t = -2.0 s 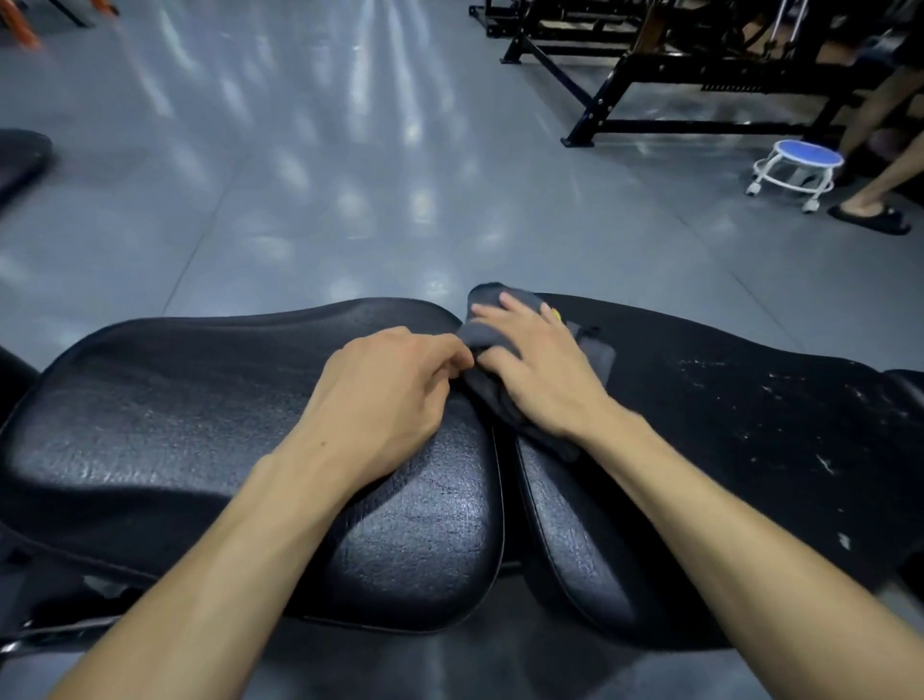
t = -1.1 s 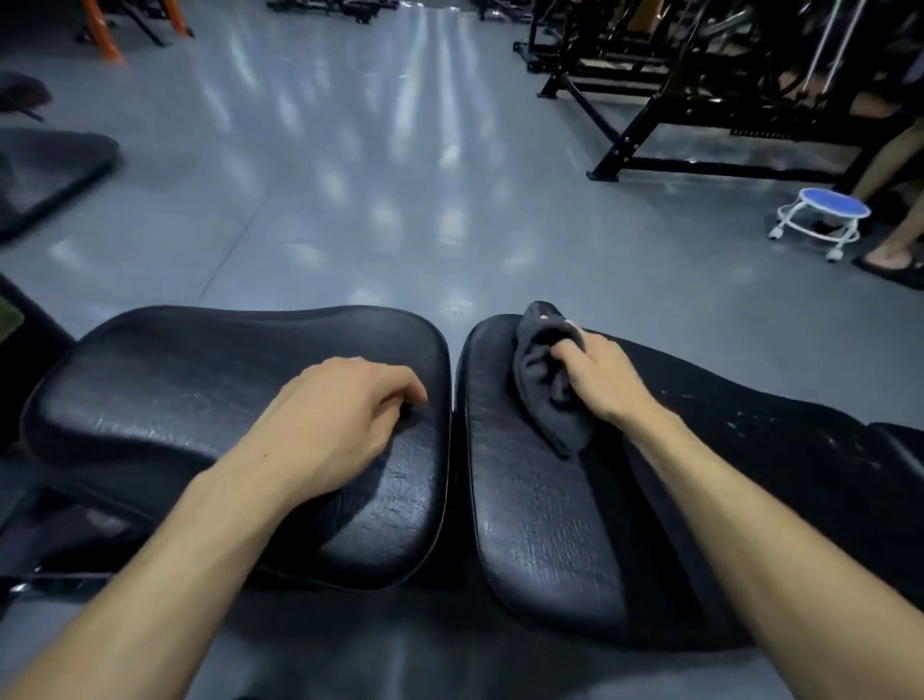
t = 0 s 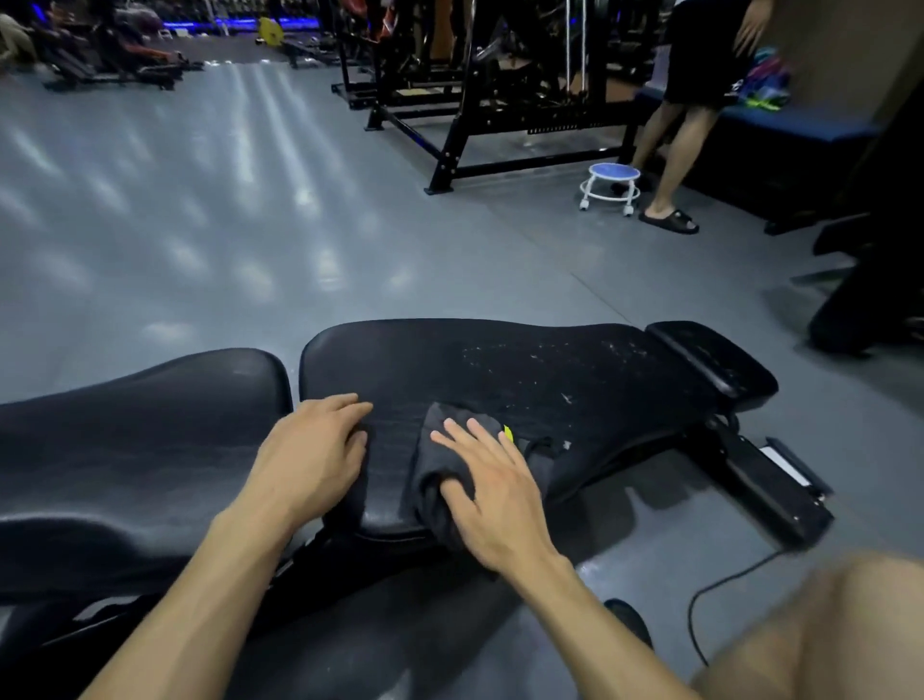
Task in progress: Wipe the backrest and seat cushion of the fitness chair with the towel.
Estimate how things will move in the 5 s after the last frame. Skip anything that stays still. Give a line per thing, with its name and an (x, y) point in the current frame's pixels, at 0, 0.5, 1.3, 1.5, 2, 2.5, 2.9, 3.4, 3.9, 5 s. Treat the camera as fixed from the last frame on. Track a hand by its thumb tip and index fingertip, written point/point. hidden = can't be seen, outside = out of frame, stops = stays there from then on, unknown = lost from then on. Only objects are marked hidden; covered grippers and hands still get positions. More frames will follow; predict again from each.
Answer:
dark gray towel with yellow trim: (469, 469) (498, 454) (509, 425) (525, 428) (525, 436) (521, 438) (553, 446) (594, 462) (583, 462) (503, 427)
left hand: (360, 430)/(367, 400) (397, 423)/(392, 428) (391, 390)/(404, 393) (391, 390)/(404, 393) (403, 401)/(416, 404) (445, 414)/(456, 408) (446, 414)/(457, 406) (444, 416)/(456, 409) (543, 488)/(547, 426) (442, 413)/(444, 408)
right hand: (449, 480)/(432, 431) (469, 472)/(471, 426) (492, 450)/(479, 402) (511, 453)/(509, 401) (545, 426)/(569, 439) (538, 456)/(564, 433) (589, 474)/(611, 471) (626, 455)/(625, 458) (603, 459)/(594, 464) (518, 435)/(528, 407)

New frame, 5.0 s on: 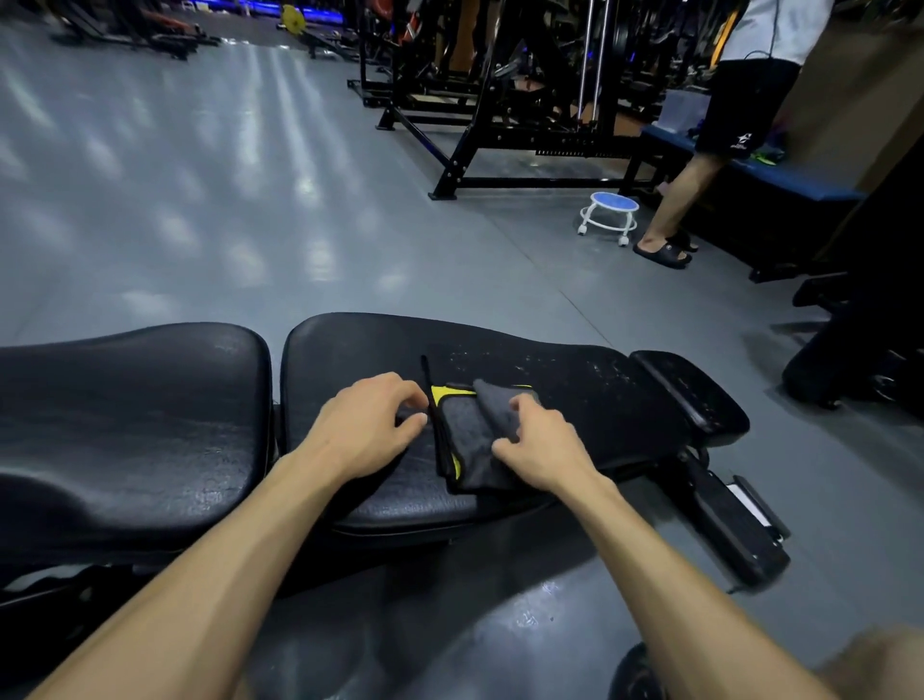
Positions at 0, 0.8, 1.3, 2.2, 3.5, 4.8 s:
dark gray towel with yellow trim: (482, 433) (469, 395) (488, 369) (493, 340) (435, 461) (550, 434)
left hand: (423, 411)/(426, 406) (382, 388)/(389, 387) (376, 376)/(386, 368) (362, 356)/(385, 349) (311, 478)/(361, 462) (462, 426)/(459, 415)
right hand: (497, 442)/(509, 416) (446, 404)/(462, 364) (449, 369)/(476, 347) (483, 347)/(491, 325) (431, 500)/(399, 449) (547, 462)/(534, 424)

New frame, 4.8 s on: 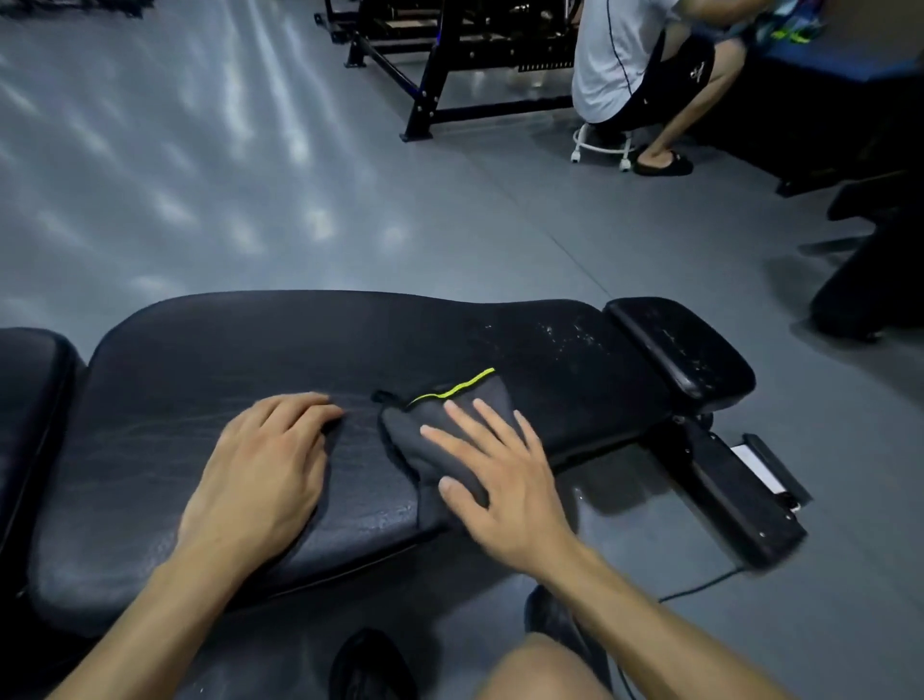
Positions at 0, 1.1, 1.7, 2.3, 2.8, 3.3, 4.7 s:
dark gray towel with yellow trim: (448, 437) (521, 349) (521, 330) (432, 339) (545, 412) (654, 384) (571, 338)
left hand: (313, 443)/(327, 422) (315, 444)/(326, 408) (346, 394)/(342, 369) (355, 399)/(348, 368) (360, 396)/(339, 377) (505, 389)/(487, 363) (501, 386)/(489, 361)
right hand: (442, 478)/(426, 425) (514, 360)/(507, 323) (516, 341)/(508, 309) (426, 357)/(414, 318) (540, 435)/(524, 390) (644, 396)/(635, 364) (573, 352)/(553, 316)

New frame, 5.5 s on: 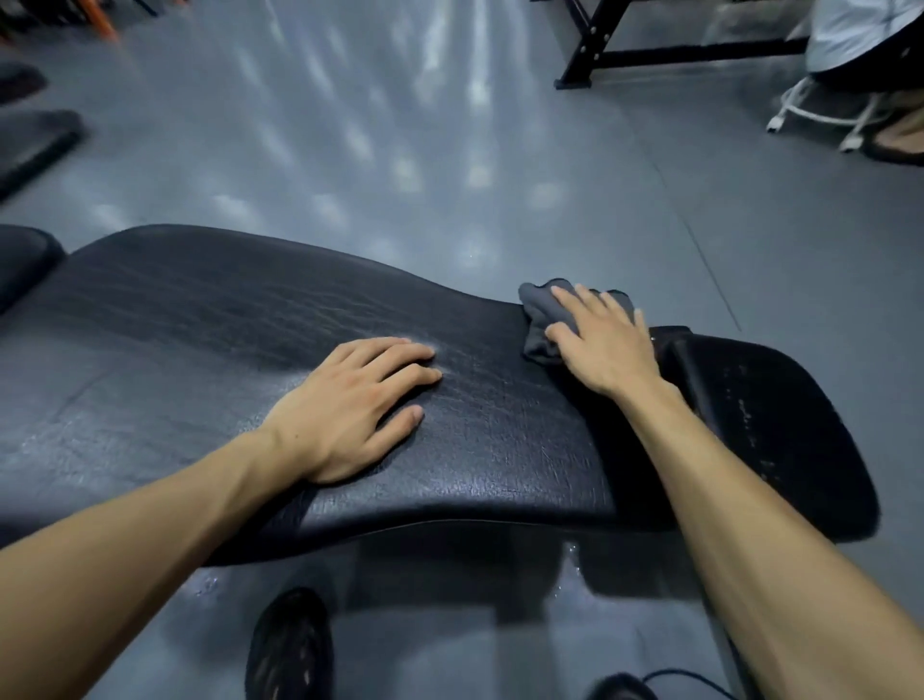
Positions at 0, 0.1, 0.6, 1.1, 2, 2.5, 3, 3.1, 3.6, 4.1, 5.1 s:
dark gray towel with yellow trim: (567, 319) (532, 324) (549, 333) (611, 462) (587, 467) (644, 464) outside (786, 473) (749, 444) (762, 472) (743, 356)
left hand: (418, 408)/(432, 377) (418, 409)/(431, 377) (416, 408)/(429, 377) (413, 410)/(427, 380) (419, 411)/(429, 382) (523, 443)/(526, 404) (607, 430)/(610, 398) stops
right hand: (555, 328)/(557, 288) (513, 343)/(509, 297) (519, 353)/(520, 305) (590, 493)/(588, 416) (568, 492)/(574, 418) (650, 478)/(643, 427) outside/(907, 463) (794, 474)/(774, 454) (724, 448)/(748, 398) (739, 474)/(759, 422) (751, 341)/(753, 326)

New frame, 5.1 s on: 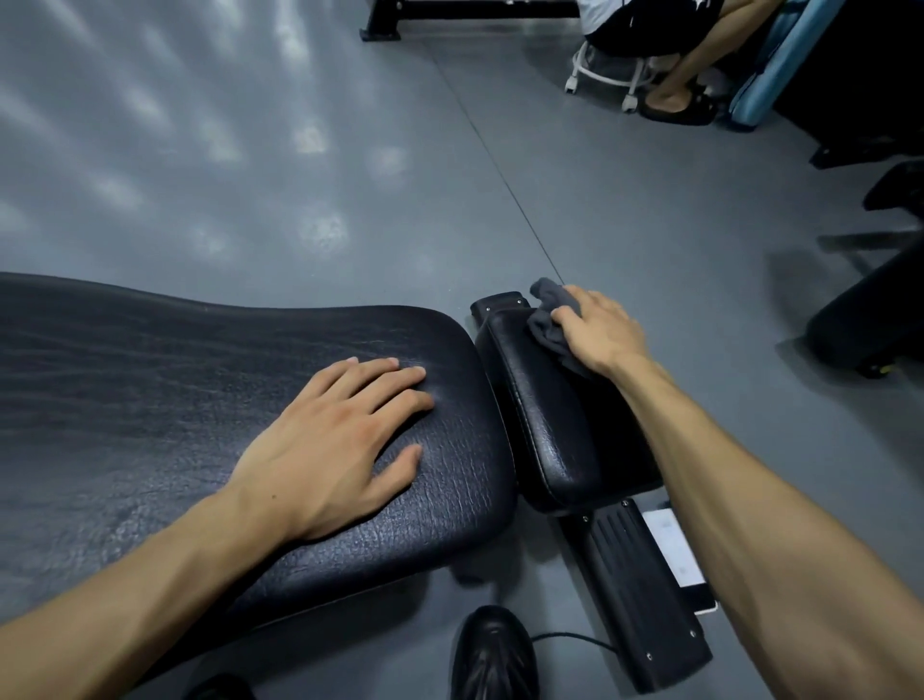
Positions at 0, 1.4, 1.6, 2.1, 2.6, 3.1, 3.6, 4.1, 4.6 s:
dark gray towel with yellow trim: (556, 323) (533, 355) (563, 431) (651, 493) (603, 480) (619, 485) (660, 456) (659, 425) (642, 374)
left hand: (417, 448)/(426, 405) (415, 448)/(422, 409) (416, 448)/(424, 408) (420, 452)/(408, 416) (450, 454)/(453, 416) (452, 457)/(459, 415) stops
right hand: (558, 309)/(562, 290) (499, 369)/(488, 315) (533, 465)/(519, 398) (658, 491)/(666, 446) (614, 467)/(662, 458) (619, 472)/(680, 470) (659, 426)/(683, 403) (637, 408)/(640, 402) (629, 358)/(627, 379)

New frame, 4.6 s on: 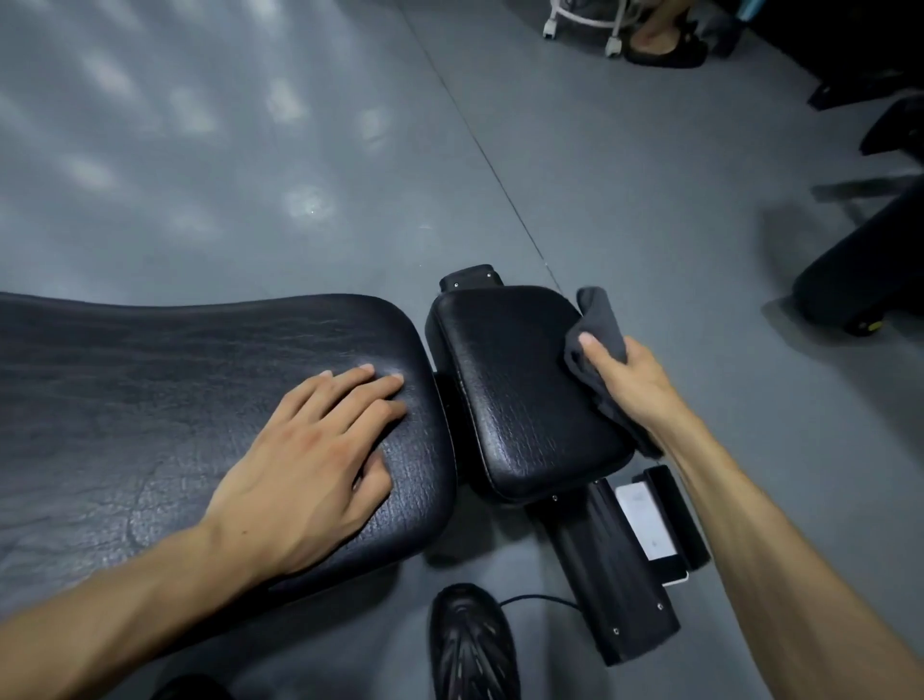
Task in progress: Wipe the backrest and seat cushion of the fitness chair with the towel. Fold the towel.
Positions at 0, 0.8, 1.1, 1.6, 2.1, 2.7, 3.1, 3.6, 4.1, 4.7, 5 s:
dark gray towel with yellow trim: (599, 354) (476, 273) (417, 294) (421, 301) (456, 412) (435, 284) (459, 298) (383, 323) (266, 446) (301, 433) (213, 424)
left hand: (377, 460)/(396, 419) (376, 461)/(396, 419) (373, 462)/(394, 419) (372, 461)/(393, 419) (365, 461)/(375, 421) (266, 478)/(290, 412) (267, 480)/(292, 408) (296, 488)/(291, 424) (8, 460)/(122, 486) (109, 478)/(83, 525) (120, 399)/(149, 431)
right hand: (585, 338)/(585, 359) (458, 269)/(483, 285) (393, 291)/(422, 309) (391, 286)/(420, 302) (448, 415)/(478, 422) (401, 222)/(417, 245) (458, 223)/(441, 258) (403, 29)/(332, 148) (322, 342)/(256, 373) (353, 305)/(347, 325) (216, 332)/(202, 376)

